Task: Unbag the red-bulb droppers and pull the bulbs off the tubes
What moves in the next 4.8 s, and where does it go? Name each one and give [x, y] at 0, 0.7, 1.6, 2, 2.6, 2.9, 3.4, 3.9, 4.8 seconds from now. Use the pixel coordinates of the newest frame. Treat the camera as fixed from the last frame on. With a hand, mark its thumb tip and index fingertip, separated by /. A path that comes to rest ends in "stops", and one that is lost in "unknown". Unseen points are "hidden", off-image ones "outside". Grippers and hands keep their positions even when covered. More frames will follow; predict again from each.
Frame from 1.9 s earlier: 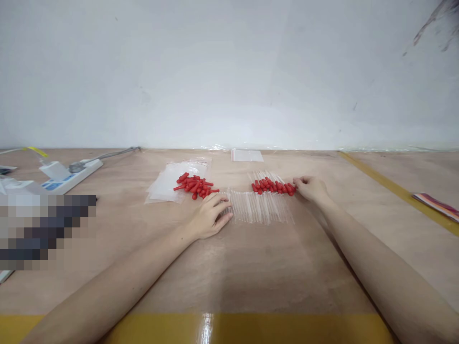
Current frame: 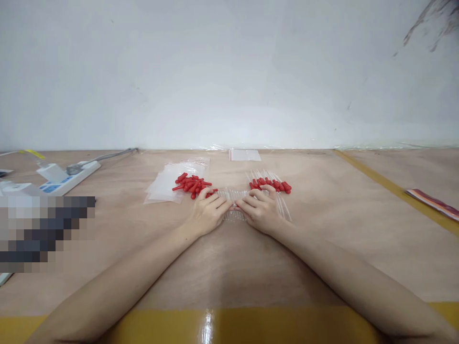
clear dropper tube: [229, 207] [232, 212] [227, 207] [220, 191] hidden hidden hidden hidden hidden
red rubber bulb: [238, 207] [239, 212] [254, 203] [296, 175] [288, 184] [291, 185] hidden hidden hidden
clear dropper tube: hidden hidden hidden hidden hidden hidden hidden [259, 171] [231, 210]
red rubber bulb: hidden hidden hidden hidden hidden hidden hidden [267, 176] [241, 209]
left hand: [231, 206]/[232, 204] [228, 211]/[227, 211] [224, 202]/[217, 219] [216, 198]/[223, 192] [234, 219]/[231, 203] [223, 208]/[227, 203] [223, 209]/[227, 202] [223, 208]/[227, 202] [233, 210]/[226, 212]
right hand: [238, 206]/[238, 205] [240, 214]/[240, 213] [256, 202]/[253, 203] [295, 178]/[291, 174] [287, 179]/[289, 183] [294, 177]/[293, 181] [288, 176]/[288, 179] [264, 177]/[266, 183] [242, 207]/[240, 205]

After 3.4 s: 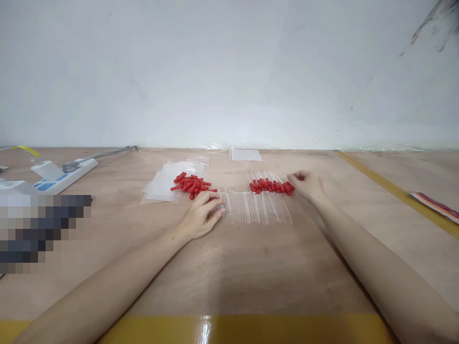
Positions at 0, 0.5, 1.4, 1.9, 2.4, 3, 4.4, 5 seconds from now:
clear dropper tube: hidden [260, 171] [231, 211] [231, 210] [207, 195] [222, 194] hidden hidden
red rubber bulb: hidden [268, 177] [240, 211] [240, 210] [264, 199] [296, 177] hidden hidden
left hand: [222, 210]/[226, 203] [223, 210]/[226, 203] [232, 211]/[225, 213] [229, 211]/[220, 219] [207, 196]/[205, 198] [217, 199]/[222, 201] [225, 221]/[232, 206] [225, 220]/[229, 199]
right hand: [289, 177]/[289, 180] [264, 178]/[267, 183] [242, 209]/[240, 207] [245, 208]/[240, 209] [257, 199]/[258, 204] [293, 177]/[297, 177] [268, 182]/[270, 187] [265, 184]/[266, 183]

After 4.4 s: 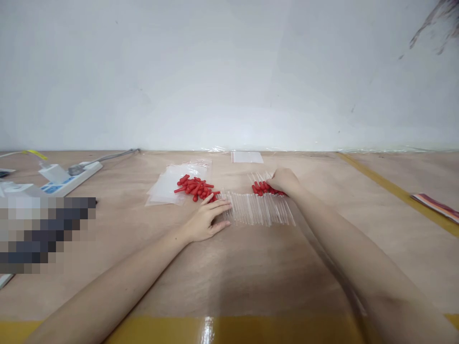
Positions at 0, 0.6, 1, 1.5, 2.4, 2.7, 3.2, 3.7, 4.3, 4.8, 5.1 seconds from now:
clear dropper tube: hidden [258, 180] [236, 209] [237, 216] [241, 217] [226, 194] [226, 196] hidden hidden hidden hidden
red rubber bulb: hidden [269, 187] [247, 210] [245, 216] [252, 216] [274, 185] [294, 180] [290, 185] hidden hidden hidden
clear dropper tube: hidden hidden hidden hidden hidden hidden hidden hidden [259, 177] [253, 177] [237, 205]
red rubber bulb: hidden hidden hidden hidden hidden hidden hidden hidden [267, 182] [263, 184] [249, 207]
left hand: [229, 223]/[235, 207] [229, 222]/[232, 201] [238, 211]/[241, 208] [234, 212]/[237, 214] [233, 214]/[231, 221] [218, 199]/[225, 195] [223, 207]/[227, 210] [235, 222]/[238, 208] [229, 214]/[233, 200] [227, 207]/[230, 190] [235, 205]/[241, 201]
right hand: [270, 184]/[272, 189] [267, 186]/[268, 185] [249, 211]/[244, 206] [245, 217]/[248, 215] [258, 212]/[255, 215] [273, 186]/[275, 180] [292, 182]/[292, 180] [290, 182]/[289, 182] [266, 183]/[271, 189] [265, 181]/[269, 188] [250, 210]/[251, 208]

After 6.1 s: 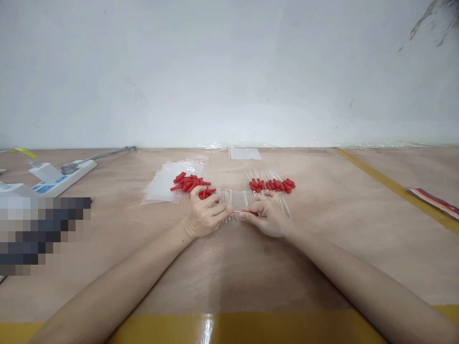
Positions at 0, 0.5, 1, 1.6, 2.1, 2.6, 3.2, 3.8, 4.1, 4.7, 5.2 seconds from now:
clear dropper tube: [234, 212] [223, 198] [221, 194] hidden hidden hidden hidden hidden hidden hidden hidden
red rubber bulb: [243, 213] [263, 197] [295, 173] [293, 174] [296, 175] hidden hidden hidden hidden hidden hidden
clear dropper tube: hidden hidden hidden hidden hidden [272, 176] [234, 203] [233, 212] [235, 213] [224, 189] [224, 195]
red rubber bulb: hidden hidden hidden hidden hidden [279, 181] [248, 204] [242, 212] [244, 212] [281, 173] [289, 176]
left hand: [230, 209]/[232, 210] [221, 200]/[220, 211] [218, 200]/[227, 194] [230, 215]/[231, 206] [228, 213]/[231, 200] [228, 213]/[231, 201] [224, 205]/[234, 194] [229, 213]/[233, 212] [231, 213]/[231, 215] [217, 197]/[224, 190] [226, 203]/[231, 202]
right hand: [240, 214]/[246, 223] [262, 200]/[259, 199] [293, 176]/[295, 172] [289, 177]/[289, 175] [300, 169]/[293, 172] [274, 180]/[281, 184] [250, 203]/[254, 203] [241, 215]/[242, 212] [246, 212]/[242, 209] [282, 177]/[278, 173] [287, 177]/[290, 177]

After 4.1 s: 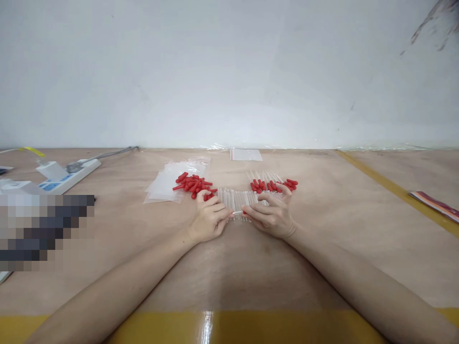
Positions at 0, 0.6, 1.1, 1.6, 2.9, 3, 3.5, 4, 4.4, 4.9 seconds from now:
clear dropper tube: [236, 213] [226, 189] [225, 195] hidden hidden hidden hidden hidden hidden hidden
red rubber bulb: [245, 212] [282, 174] [290, 177] [298, 192] [297, 196] stops
clear dropper tube: hidden hidden hidden hidden [250, 177] [239, 187] [234, 203] [235, 209] [238, 211] [234, 191]
red rubber bulb: hidden hidden hidden hidden [263, 184] [252, 192] [245, 205] [245, 210] [249, 211] [298, 184]
left hand: [232, 213]/[232, 215] [219, 197]/[226, 190] [227, 203]/[233, 202] [236, 215]/[239, 204] [227, 199]/[233, 188] [229, 198]/[235, 187] [234, 204]/[236, 203] [232, 208]/[230, 211] [229, 207]/[227, 207] [225, 198]/[233, 193]
right hand: [247, 212]/[243, 209] [283, 178]/[279, 174] [288, 178]/[291, 178] [298, 197]/[306, 194] [270, 186]/[266, 183] [261, 194]/[256, 190] [243, 209]/[241, 202] [243, 212]/[247, 213] [249, 212]/[255, 218] [299, 185]/[294, 179]

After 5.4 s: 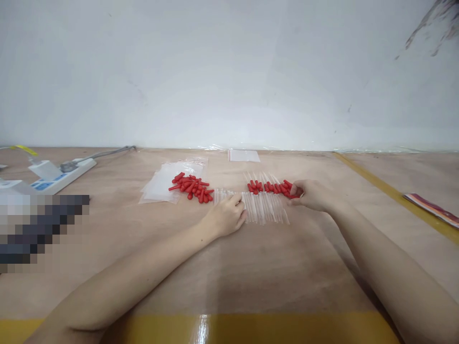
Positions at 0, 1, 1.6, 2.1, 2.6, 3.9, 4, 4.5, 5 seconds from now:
clear dropper tube: hidden hidden [254, 176] [235, 199] [233, 210] [226, 200] hidden hidden hidden
red rubber bulb: hidden hidden [261, 182] [248, 199] [242, 210] [291, 199] [290, 200] [290, 200] hidden
left hand: [246, 211]/[241, 212] [226, 207]/[226, 207] [223, 204]/[224, 201] [232, 203]/[235, 196] [232, 208]/[231, 209] [231, 214]/[234, 204] [231, 215]/[233, 203] [224, 207]/[227, 202] [223, 208]/[226, 203]
right hand: [292, 202]/[293, 198] [278, 186]/[280, 190] [260, 181]/[264, 187] [254, 201]/[253, 200] [241, 213]/[245, 211] [291, 200]/[294, 197] [292, 200]/[294, 198] [284, 184]/[284, 185] [250, 185]/[258, 190]

